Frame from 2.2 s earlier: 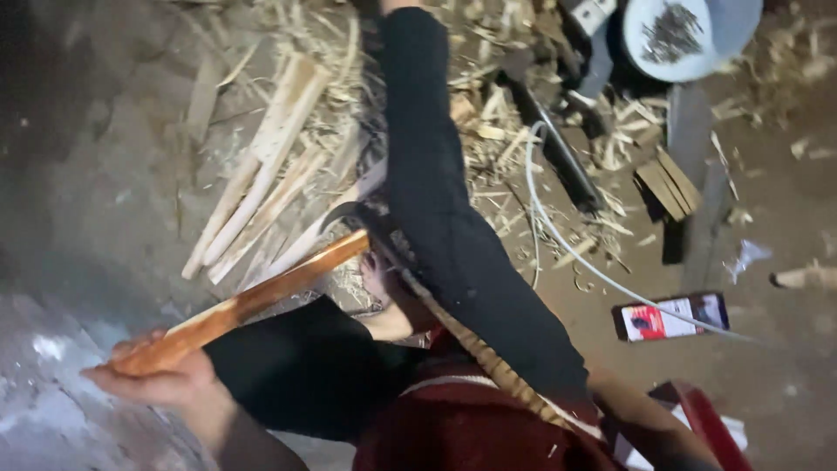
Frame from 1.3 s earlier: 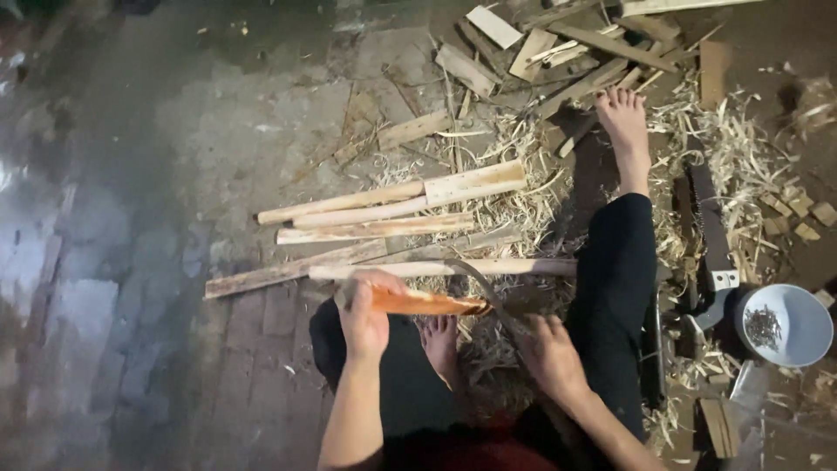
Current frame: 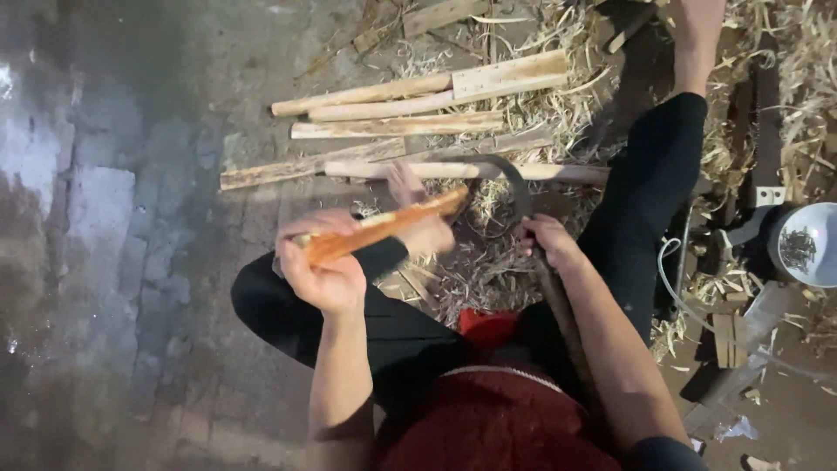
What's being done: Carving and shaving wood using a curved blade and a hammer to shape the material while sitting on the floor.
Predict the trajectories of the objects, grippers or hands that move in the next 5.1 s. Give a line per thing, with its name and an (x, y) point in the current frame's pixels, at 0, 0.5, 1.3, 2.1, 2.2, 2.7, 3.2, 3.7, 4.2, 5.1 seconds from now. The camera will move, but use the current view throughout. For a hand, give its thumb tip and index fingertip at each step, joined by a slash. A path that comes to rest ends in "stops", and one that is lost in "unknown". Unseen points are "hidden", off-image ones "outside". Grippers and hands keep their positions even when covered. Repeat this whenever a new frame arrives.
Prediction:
orange-stained wooden slat: (382, 225) (402, 224) (412, 224) (419, 223) (409, 224) (415, 227) (412, 233) (416, 225) stops
curved sickle with wooden handle: (536, 251) (534, 253) (525, 260) (534, 267) (519, 274) (528, 274) (518, 275) (499, 277) (518, 269) (518, 270)
left hand: (279, 244)/(325, 238) (323, 217)/(362, 223) (313, 242)/(351, 241) (310, 230)/(329, 234) (330, 231)/(322, 230) (298, 244)/(334, 244) (298, 245)/(333, 243) (300, 247)/(335, 246) (291, 254)/(327, 246) (310, 255)/(341, 238)
right hand: (521, 217)/(523, 221) (522, 223)/(518, 227) (516, 239)/(516, 245) (518, 252)/(519, 256) (508, 260)/(509, 268) (516, 259)/(516, 267) (508, 260)/(505, 264) (492, 262)/(494, 271) (505, 254)/(503, 260) (504, 250)/(508, 263)

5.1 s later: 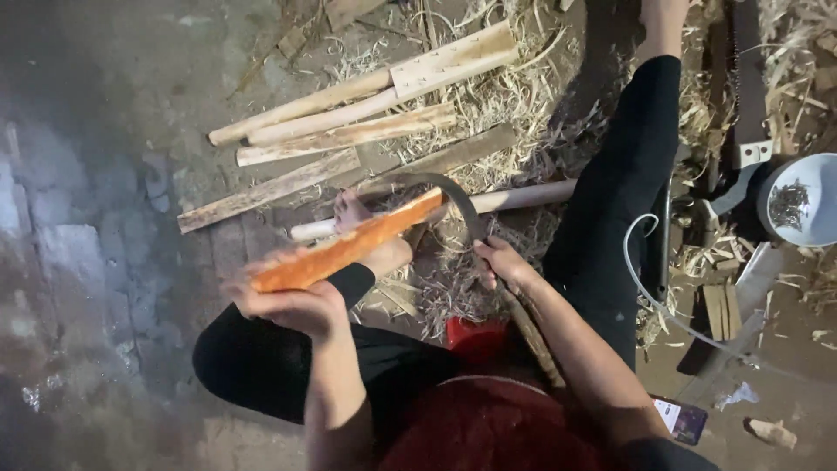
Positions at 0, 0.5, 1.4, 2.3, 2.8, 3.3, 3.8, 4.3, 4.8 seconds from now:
orange-stained wooden slat: (351, 245) (345, 273) (350, 277) (353, 276) (348, 272) (350, 269) (355, 272) (358, 277) (362, 277)
curved sickle with wooden handle: (487, 259) (494, 256) (494, 264) (492, 270) (465, 273) (474, 264) (482, 270) stops
left hand: (225, 301)/(265, 272) (201, 350)/(259, 310) (218, 357)/(272, 321) (231, 364)/(283, 331) (214, 365)/(270, 318) (217, 364)/(270, 318) (225, 363)/(277, 318) (235, 374)/(291, 333) (231, 376)/(284, 333)
right hand: (469, 240)/(474, 253) (483, 235)/(486, 246) (479, 250)/(480, 253) (481, 255)/(487, 268) (460, 266)/(461, 273) (467, 259)/(466, 268) stops

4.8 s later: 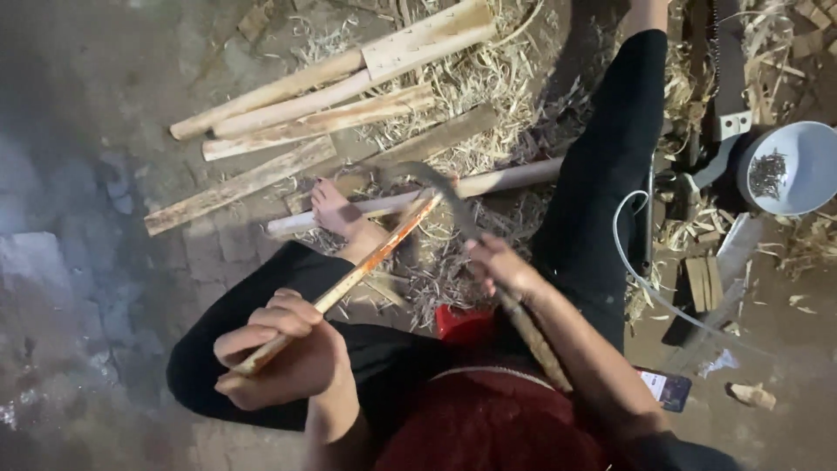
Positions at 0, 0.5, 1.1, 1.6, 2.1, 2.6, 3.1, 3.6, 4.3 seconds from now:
curved sickle with wooden handle: (483, 256) (448, 275) (472, 260) (466, 260) (475, 255) (449, 266) (456, 269) (434, 283) (485, 257)
left hand: (213, 390)/(271, 340) (203, 385)/(259, 334) (201, 386)/(254, 329) (206, 394)/(257, 333) (214, 392)/(264, 333) (214, 383)/(266, 327) (220, 376)/(265, 330) (220, 379)/(257, 331) (223, 373)/(252, 345)
right hand: (471, 244)/(470, 250) (445, 271)/(439, 268) (460, 252)/(460, 259) (461, 260)/(459, 263) (462, 253)/(463, 257) (450, 267)/(443, 269) (446, 270)/(439, 271) (432, 286)/(430, 289) (470, 246)/(470, 256)

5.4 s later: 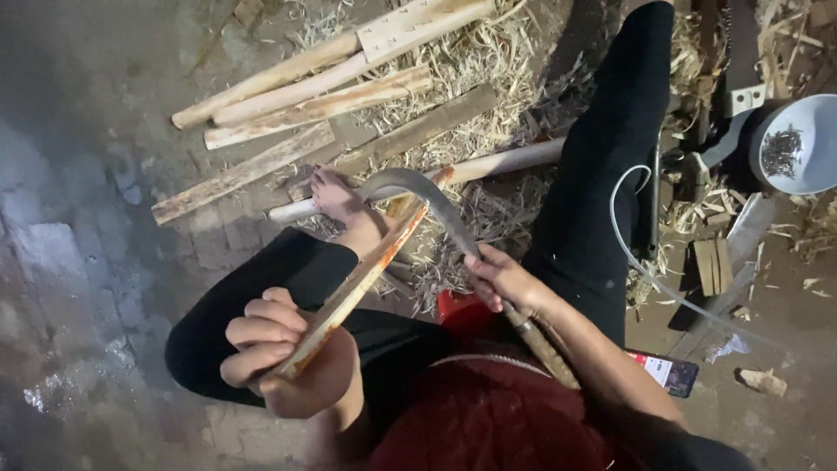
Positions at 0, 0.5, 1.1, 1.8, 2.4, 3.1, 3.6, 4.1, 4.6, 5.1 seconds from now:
orange-stained wooden slat: (364, 275) (368, 276) (361, 266) (354, 270) (352, 274) (346, 270) (340, 269) (350, 247) (347, 235) (343, 227)
curved sickle with wooden handle: (476, 262) (488, 257) (448, 277) (446, 279) (445, 274) (497, 245) (486, 242) (479, 239) (478, 233) (466, 238)
left hand: (265, 379)/(283, 356) (258, 373)/(285, 353) (242, 353)/(266, 341) (230, 363)/(255, 334) (233, 370)/(259, 348) (204, 334)/(199, 326) (220, 320)/(233, 321) (224, 318)/(258, 317) (214, 308)/(245, 302) (204, 293)/(235, 279)
right hand: (471, 259)/(473, 266) (472, 253)/(477, 261) (443, 287)/(437, 282) (442, 283)/(436, 282) (441, 277)/(441, 283) (484, 225)/(482, 228) (471, 222)/(477, 233) (464, 223)/(468, 233) (466, 217)/(467, 227) (458, 223)/(461, 230)

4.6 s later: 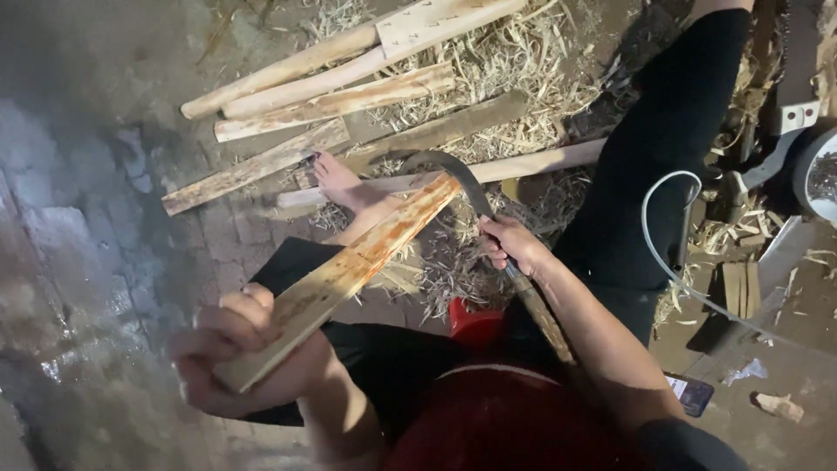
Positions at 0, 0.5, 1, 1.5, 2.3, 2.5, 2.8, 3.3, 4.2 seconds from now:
orange-stained wooden slat: (348, 271) (344, 261) (341, 274) (330, 268) (345, 248) (340, 276) (350, 271) (328, 263) (325, 285)
curved sickle with wooden handle: (494, 238) (481, 244) (493, 244) (470, 256) (490, 245) (495, 244) (479, 255) (443, 266) (489, 249)
left hand: (194, 363)/(229, 354) (181, 347)/(218, 328) (161, 358)/(200, 342) (142, 362)/(182, 335) (205, 307)/(248, 310) (193, 371)/(222, 349) (199, 332)/(240, 332) (166, 323)/(219, 313) (176, 380)/(198, 327)
right hand: (483, 220)/(484, 231) (474, 226)/(476, 235) (479, 236)/(478, 240) (458, 250)/(463, 260) (479, 230)/(478, 234) (483, 231)/(484, 231) (468, 244)/(468, 251) (443, 260)/(438, 263) (474, 234)/(473, 241)

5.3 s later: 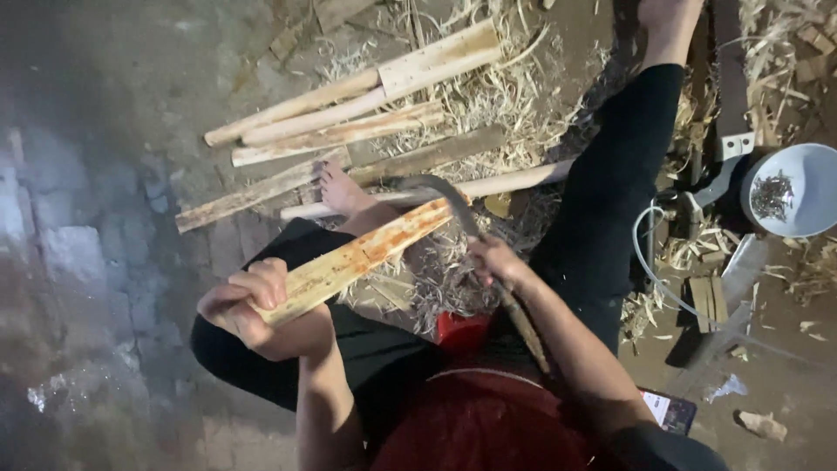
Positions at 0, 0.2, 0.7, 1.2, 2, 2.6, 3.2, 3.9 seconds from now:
orange-stained wooden slat: (358, 256) (365, 255) (366, 265) (353, 266) (387, 262) (398, 267) stops
curved sickle with wooden handle: (484, 255) (467, 259) (487, 262) (474, 265) (494, 252) (505, 253) (486, 259) (496, 257)
left hand: (241, 300)/(244, 302) (245, 309)/(248, 307) (262, 326)/(258, 312) (279, 326)/(268, 308) (309, 331)/(293, 313) (273, 343)/(291, 319) (267, 361)/(296, 310) (265, 373)/(295, 331)
right hand: (467, 242)/(470, 252) (460, 247)/(463, 259) (474, 247)/(475, 256) (463, 255)/(464, 261) (487, 235)/(485, 247) (492, 240)/(481, 251) (477, 238)/(483, 258) (485, 242)/(483, 255)

